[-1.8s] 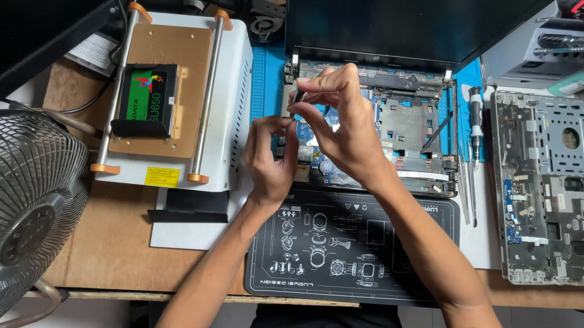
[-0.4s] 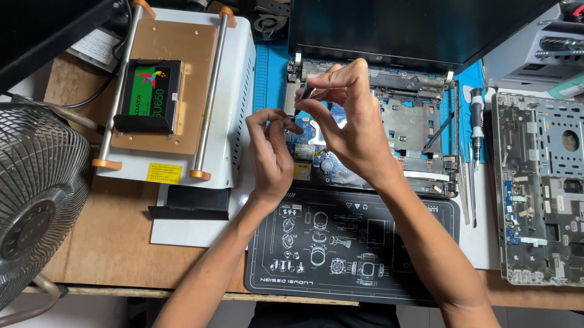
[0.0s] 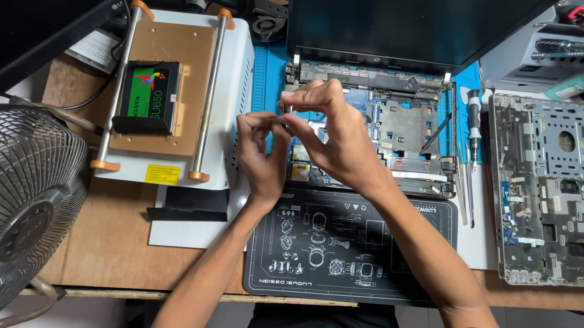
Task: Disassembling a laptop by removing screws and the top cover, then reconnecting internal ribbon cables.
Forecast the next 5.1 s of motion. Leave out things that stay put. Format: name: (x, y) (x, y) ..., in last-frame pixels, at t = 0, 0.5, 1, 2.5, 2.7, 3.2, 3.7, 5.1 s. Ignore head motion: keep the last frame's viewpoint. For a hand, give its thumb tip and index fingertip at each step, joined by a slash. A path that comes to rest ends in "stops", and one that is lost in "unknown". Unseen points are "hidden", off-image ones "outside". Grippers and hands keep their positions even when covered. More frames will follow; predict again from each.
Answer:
black precision screwdriver with blue cap: (287, 109) (339, 74) (350, 68) (352, 71) (354, 71) (355, 74) (345, 78) (305, 116)
left hand: (278, 124)/(273, 124) (285, 117)/(283, 113) (287, 119)/(287, 115) (293, 120)/(293, 119) (294, 122)/(295, 119) (298, 123)/(298, 120) (263, 113)/(279, 109) (265, 112)/(286, 115)
right hand: (287, 120)/(293, 96) (346, 66)/(393, 39) (360, 55)/(412, 29) (359, 56)/(414, 30) (360, 54)/(415, 30) (357, 60)/(413, 28) (356, 65)/(395, 33) (295, 139)/(321, 101)

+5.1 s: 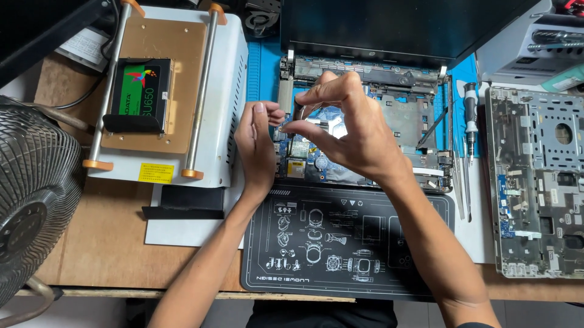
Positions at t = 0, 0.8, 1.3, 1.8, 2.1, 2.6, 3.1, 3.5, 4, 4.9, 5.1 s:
black precision screwdriver with blue cap: (297, 111) (290, 116) (286, 117) (281, 121) (280, 123) (292, 129) (285, 127) stops
left hand: (259, 108)/(280, 111) (261, 108)/(282, 114) (260, 108)/(282, 117) (262, 110)/(279, 124) (261, 109)/(279, 122) (262, 109)/(282, 114) stops
right hand: (288, 135)/(314, 96) (292, 129)/(305, 115) (292, 131)/(302, 117) (291, 136)/(289, 120) (289, 138)/(291, 122) (282, 151)/(301, 119) (288, 139)/(290, 119) (284, 144)/(298, 126) (280, 148)/(290, 130) (281, 143)/(292, 122) (281, 143)/(291, 122)

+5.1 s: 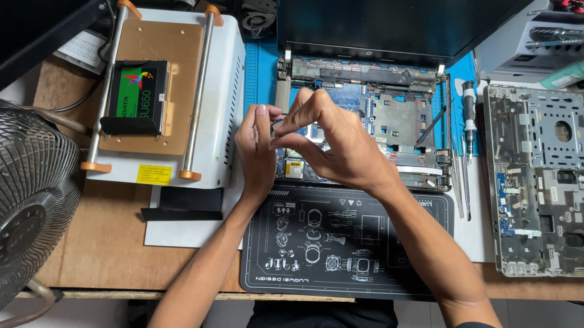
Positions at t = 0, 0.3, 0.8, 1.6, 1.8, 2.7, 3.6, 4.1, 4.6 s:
black precision screwdriver with blue cap: (276, 129) (277, 128) (277, 126) (283, 112) (290, 104) (308, 95) (307, 97) (355, 66) (355, 60)
left hand: (261, 111)/(280, 118) (260, 111)/(280, 119) (260, 109)/(279, 120) (262, 111)/(281, 121) (265, 113)/(284, 122) (292, 125)/(296, 129) (295, 125)/(293, 133) (284, 113)/(286, 111) (288, 118)/(293, 120)
right hand: (276, 144)/(285, 122) (275, 144)/(285, 124) (278, 140)/(279, 121) (281, 117)/(281, 81) (286, 108)/(290, 68) (295, 91)/(313, 48) (294, 94)/(307, 52) (363, 45)/(431, 23) (369, 44)/(429, 10)

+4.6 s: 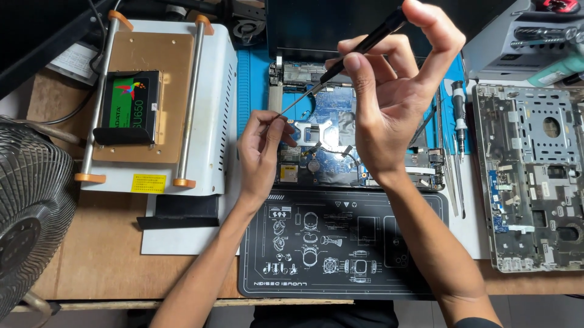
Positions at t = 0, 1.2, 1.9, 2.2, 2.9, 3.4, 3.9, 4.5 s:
black precision screwdriver with blue cap: (340, 66) (341, 72) (337, 72) (330, 80) (313, 93) (310, 95) (303, 101) (297, 107)
left hand: (280, 123)/(285, 124) (275, 121)/(282, 126) (279, 123)/(285, 128) (296, 133)/(302, 140) (303, 136)/(302, 144) (305, 138)/(302, 145) (317, 148)/(315, 146) (301, 139)/(313, 147)
right hand: (353, 49)/(408, 17) (342, 52)/(412, 29) (340, 53)/(400, 26) (327, 61)/(377, 22) (302, 83)/(334, 38) (299, 85)/(328, 41) (291, 94)/(317, 47) (294, 95)/(297, 55)

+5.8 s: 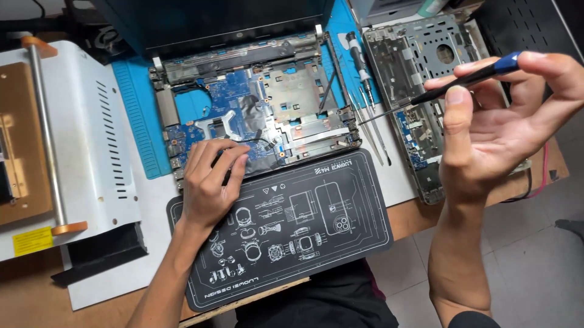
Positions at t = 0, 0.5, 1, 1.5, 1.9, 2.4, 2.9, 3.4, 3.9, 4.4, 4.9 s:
black precision screwdriver with blue cap: (438, 92) (448, 104) (462, 106) (456, 109) (448, 107) (438, 106) (409, 107) (400, 112) (394, 110) stops
left hand: (244, 154)/(247, 150) (354, 144)/(344, 126) (358, 138)/(346, 125) (355, 139)/(349, 123) (355, 132)/(349, 125) (356, 141)/(350, 122) (356, 139)/(350, 121) (356, 140)/(350, 122) (356, 140)/(349, 122) (356, 141)/(347, 126) (355, 142)/(347, 128)
right hand: (465, 85)/(522, 69) (479, 99)/(529, 89) (498, 100)/(552, 91) (488, 103)/(541, 93) (478, 100)/(525, 89) (466, 96)/(512, 85) (426, 100)/(465, 88) (397, 105)/(451, 94) (404, 101)/(445, 90) (409, 98)/(437, 91) (405, 104)/(445, 97)

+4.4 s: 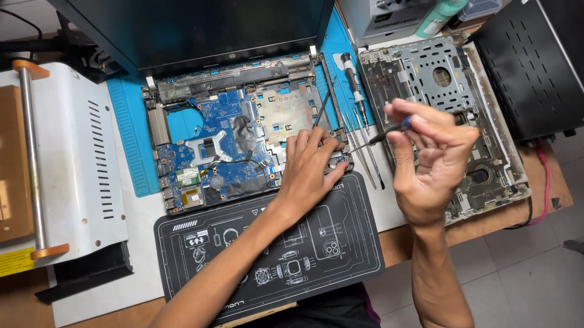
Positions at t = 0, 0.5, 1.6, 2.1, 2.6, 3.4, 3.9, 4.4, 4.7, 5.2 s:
black precision screwdriver with blue cap: (380, 138) (384, 138) (311, 230) (310, 227) (281, 236) stops
silver laptop top cover: (442, 126) (442, 126) (442, 126) (442, 126) (442, 126) (454, 139) (463, 145) (485, 163) (462, 186) (418, 185)
right hand: (395, 131)/(422, 128) (392, 137)/(431, 134) (282, 258)/(256, 262) (281, 249)/(260, 246) (399, 261)/(407, 260) (461, 224)/(466, 205) (459, 228)/(480, 204) (442, 282)/(494, 241) (357, 290)/(407, 258) (333, 309)/(378, 283)

